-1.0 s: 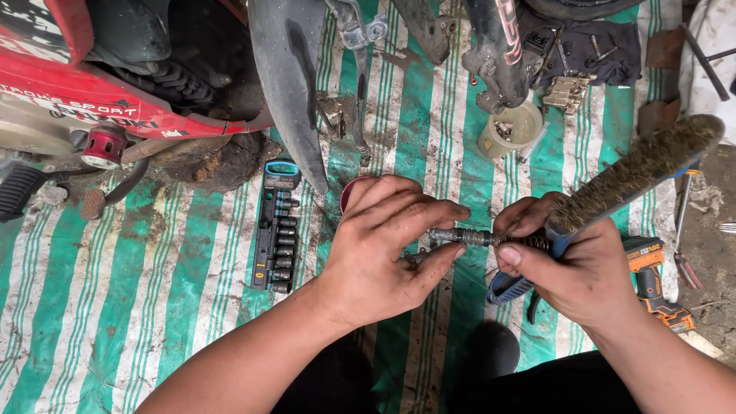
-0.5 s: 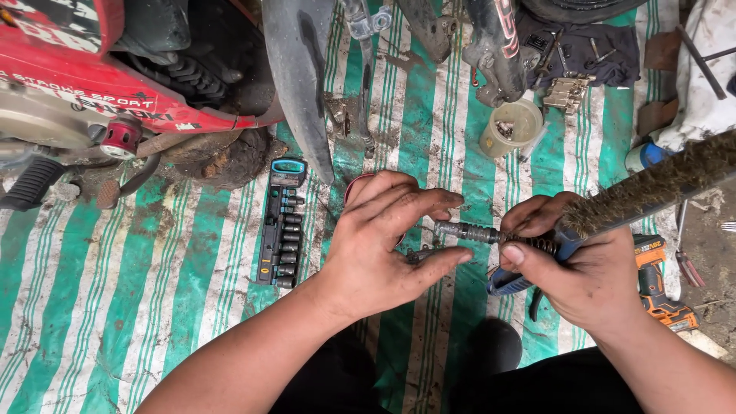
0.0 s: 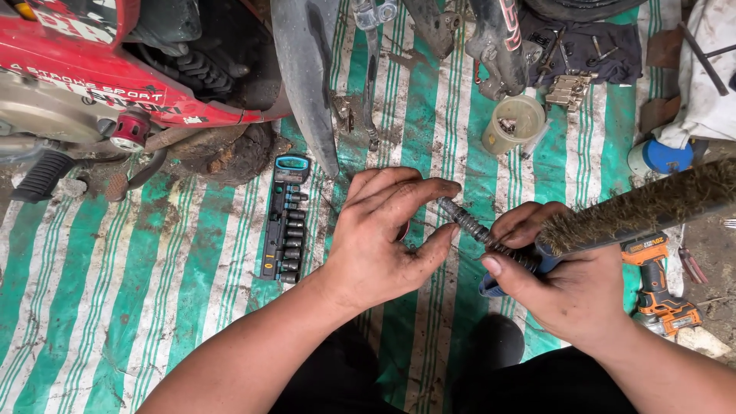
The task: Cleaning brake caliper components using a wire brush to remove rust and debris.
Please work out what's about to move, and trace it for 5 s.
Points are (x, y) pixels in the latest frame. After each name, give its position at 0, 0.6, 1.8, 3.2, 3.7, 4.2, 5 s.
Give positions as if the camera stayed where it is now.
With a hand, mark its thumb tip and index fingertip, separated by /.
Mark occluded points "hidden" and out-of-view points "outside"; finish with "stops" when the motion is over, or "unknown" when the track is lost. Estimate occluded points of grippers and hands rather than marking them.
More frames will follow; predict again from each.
blue-handled wire brush: (609, 224) (576, 220) (544, 204) (518, 177) (509, 167) (503, 170) (501, 170)
metal brake piston with spring: (483, 235) (471, 231) (480, 221) (469, 189) (460, 189) (456, 193) (453, 195)
left hand: (454, 224)/(451, 192) (443, 225)/(457, 189) (462, 225)/(456, 205) (438, 200)/(446, 187) (442, 189)/(441, 189) (446, 194)/(443, 196) (443, 201)/(446, 202)
right hand: (492, 259)/(514, 244) (481, 251)/(498, 258) (501, 226)/(512, 222) (482, 184)/(488, 189) (473, 183)/(481, 183) (468, 185)/(478, 185) (463, 189)/(473, 185)

